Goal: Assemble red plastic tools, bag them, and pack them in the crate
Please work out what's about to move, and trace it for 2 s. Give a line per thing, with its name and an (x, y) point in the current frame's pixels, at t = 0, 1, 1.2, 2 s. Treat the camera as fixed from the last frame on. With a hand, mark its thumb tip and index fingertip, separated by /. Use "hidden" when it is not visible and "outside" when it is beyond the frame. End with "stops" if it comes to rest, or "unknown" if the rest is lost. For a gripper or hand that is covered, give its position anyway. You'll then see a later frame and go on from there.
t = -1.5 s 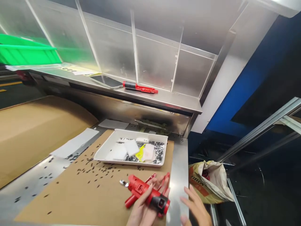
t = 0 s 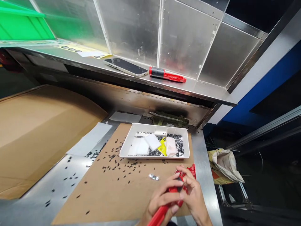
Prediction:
red and black plastic tool housing: (167, 202) (161, 183) (161, 182) (154, 180)
left hand: (172, 201)/(176, 195) (158, 175)/(164, 167) (159, 174)/(165, 166) (157, 177)/(161, 170)
right hand: (174, 188)/(174, 189) (171, 193)/(168, 194) (171, 193)/(168, 193) (170, 189)/(166, 178)

